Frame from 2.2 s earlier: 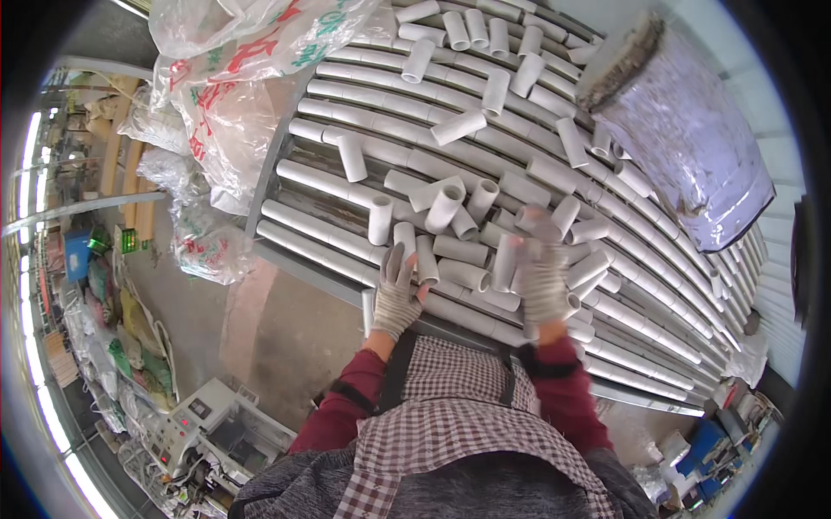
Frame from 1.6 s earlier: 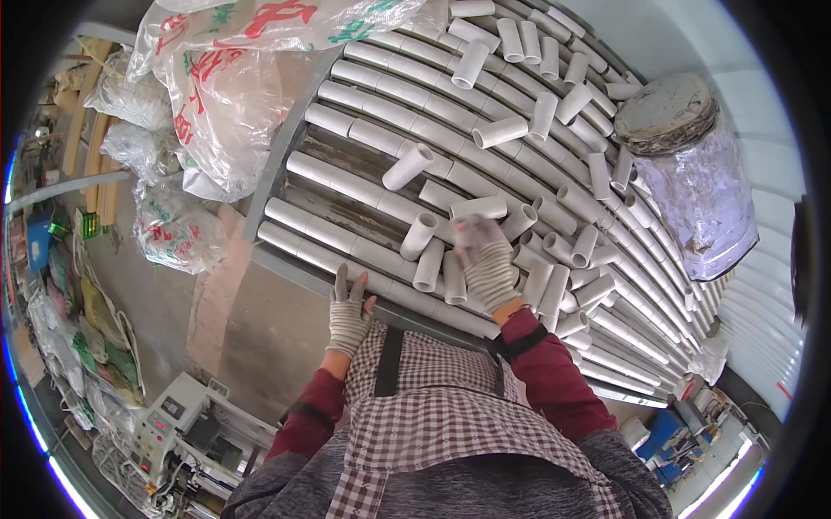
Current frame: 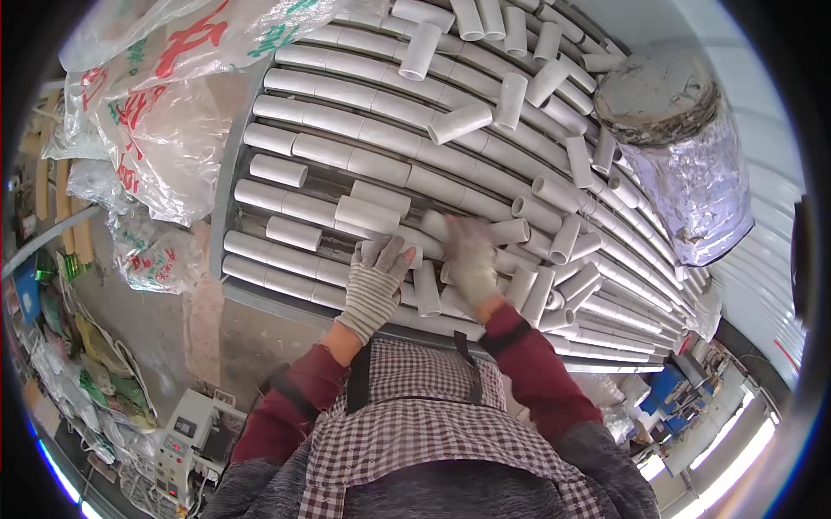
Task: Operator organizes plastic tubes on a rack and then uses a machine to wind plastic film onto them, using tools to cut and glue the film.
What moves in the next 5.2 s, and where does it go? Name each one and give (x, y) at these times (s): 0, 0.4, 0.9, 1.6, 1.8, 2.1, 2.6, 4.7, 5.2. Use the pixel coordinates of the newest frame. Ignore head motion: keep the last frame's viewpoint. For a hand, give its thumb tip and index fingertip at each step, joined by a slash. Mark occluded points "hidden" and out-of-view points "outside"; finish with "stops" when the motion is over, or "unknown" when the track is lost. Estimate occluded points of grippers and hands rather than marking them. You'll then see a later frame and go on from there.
short white tube: hidden hidden hidden hidden hidden (450, 265) (450, 265) (470, 275) (482, 263)
short white tube: hidden (399, 284) (399, 284) (410, 285) (377, 279) (344, 250) hidden hidden hidden
left hand: (401, 277)/(413, 250) (351, 204)/(330, 173) (353, 263)/(342, 242) (384, 285)/(404, 264) (405, 286)/(423, 271) (349, 261)/(363, 232) (451, 286)/(432, 263) (480, 302)/(458, 294) (463, 321)/(470, 290)
right hand: (445, 245)/(452, 213) (485, 274)/(498, 242) (497, 295)/(501, 273) (426, 273)/(423, 247) (486, 276)/(493, 251) (507, 285)/(521, 261) (575, 298)/(585, 278) (638, 281)/(652, 271) (502, 283)/(509, 254)

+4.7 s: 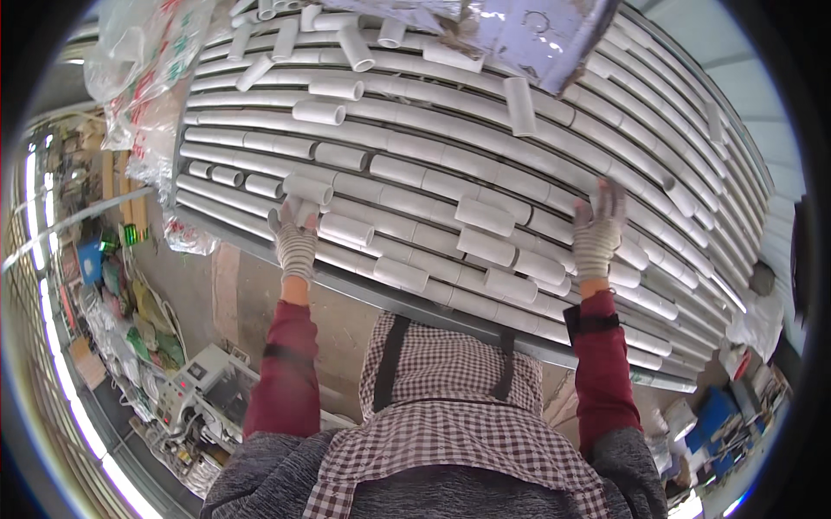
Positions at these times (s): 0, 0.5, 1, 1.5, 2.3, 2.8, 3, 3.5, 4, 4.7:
short white tube: hidden (594, 252) (594, 252) (594, 252) (594, 252) (594, 252) (594, 255) (578, 269) (552, 274) hidden
short white tube: (309, 189) (312, 174) (385, 187) (420, 242) hidden hidden hidden hidden hidden hidden
short white tube: (345, 230) (326, 210) (339, 207) (321, 187) (395, 241) hidden hidden hidden hidden hidden
left hand: (311, 212)/(289, 203) (308, 235)/(310, 203) (303, 237)/(318, 217) (301, 198)/(304, 176) (389, 250)/(406, 231) (488, 269)/(498, 247) (560, 263)/(582, 241) (550, 276)/(555, 246) (525, 280)/(526, 251) (561, 340)/(565, 317)
right hand: (580, 201)/(599, 179) (329, 191)/(322, 159) (386, 202)/(393, 175) (398, 261)/(407, 225) (515, 286)/(511, 270) (619, 265)/(631, 245) (622, 262)/(628, 243) (636, 290)/(645, 272) (604, 306)/(616, 285) (635, 329)/(643, 311)

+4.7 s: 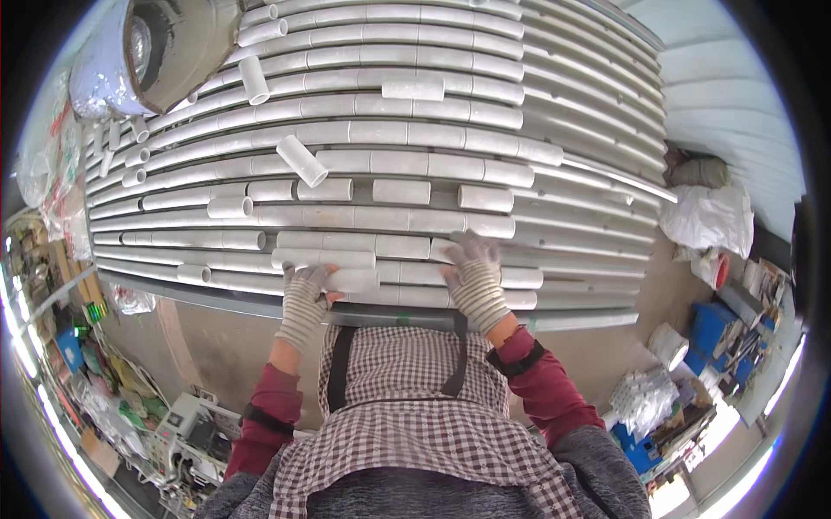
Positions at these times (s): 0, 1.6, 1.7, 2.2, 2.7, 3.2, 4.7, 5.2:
short white tube: (303, 161) (303, 161) (303, 161) (405, 237) hidden hidden hidden hidden
short white tube: (230, 208) (230, 208) (230, 208) (232, 207) (262, 229) (517, 198) hidden hidden
short white tube: (193, 274) hidden hidden (242, 234) (248, 263) hidden hidden hidden
left hand: (342, 297)/(333, 271) (216, 268)/(199, 251) (210, 278)/(200, 259) (252, 209)/(231, 196) (233, 247)/(236, 235) (516, 207)/(506, 189) (309, 255)/(275, 251) (378, 375)/(367, 362)
right hand: (451, 265)/(453, 239) (459, 190)/(483, 159) (362, 173)/(374, 136) (430, 247)/(423, 222) (515, 261)/(525, 241) (552, 223)/(562, 206) (430, 264)/(426, 231) (352, 197)/(346, 171)

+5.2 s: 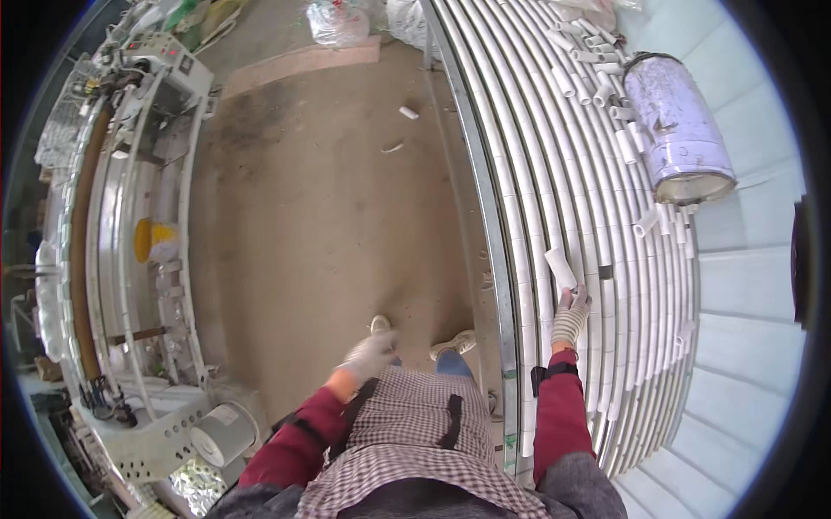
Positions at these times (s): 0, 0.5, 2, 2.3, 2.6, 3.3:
purple bucket: (678, 127) (678, 127) (284, 152) (303, 173) (321, 182) (253, 191)
short white tube: (409, 113) (409, 113) (409, 113) (409, 113) (416, 115) (358, 53)
left hand: (395, 356)/(397, 337) (243, 353)/(242, 343) (283, 163)/(293, 164) (302, 170)/(311, 181) (311, 176)/(321, 187) (264, 206)/(268, 210)
right hand: (564, 291)/(580, 282) (660, 198)/(669, 187) (287, 120)/(282, 123) (404, 122)/(413, 119) (413, 125)/(419, 118) (348, 66)/(339, 64)

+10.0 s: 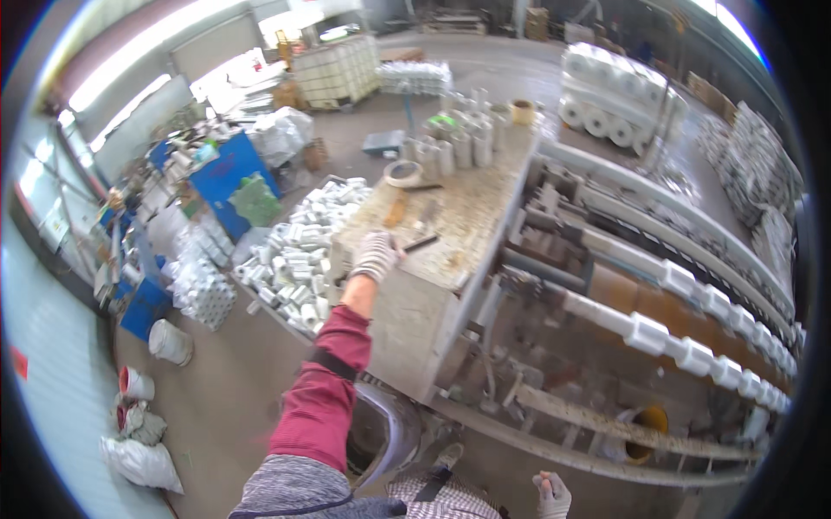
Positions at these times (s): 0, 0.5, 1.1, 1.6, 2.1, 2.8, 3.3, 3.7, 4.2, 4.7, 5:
black knife blade: (419, 244) (515, 395) (531, 493) (514, 488) (529, 497) (534, 511) (528, 507) (537, 500) (502, 478) (524, 477) (554, 485)
left hand: (398, 251)/(390, 249) (493, 409)/(486, 404) (477, 481)/(479, 472) (478, 475)/(481, 464) (504, 492)/(510, 484) outside/(515, 512) (502, 516)/(509, 508) (429, 398)/(431, 390) (329, 285)/(319, 275) (321, 278)/(313, 274) (414, 288)/(406, 264)
right hand: (547, 481)/(543, 475) (519, 444)/(516, 422) (527, 502)/(527, 506) (509, 501)/(515, 502) (525, 512)/(526, 510) outside outside (536, 513)/(535, 515) (510, 486)/(511, 487) (526, 491)/(529, 487) (562, 499)/(561, 498)

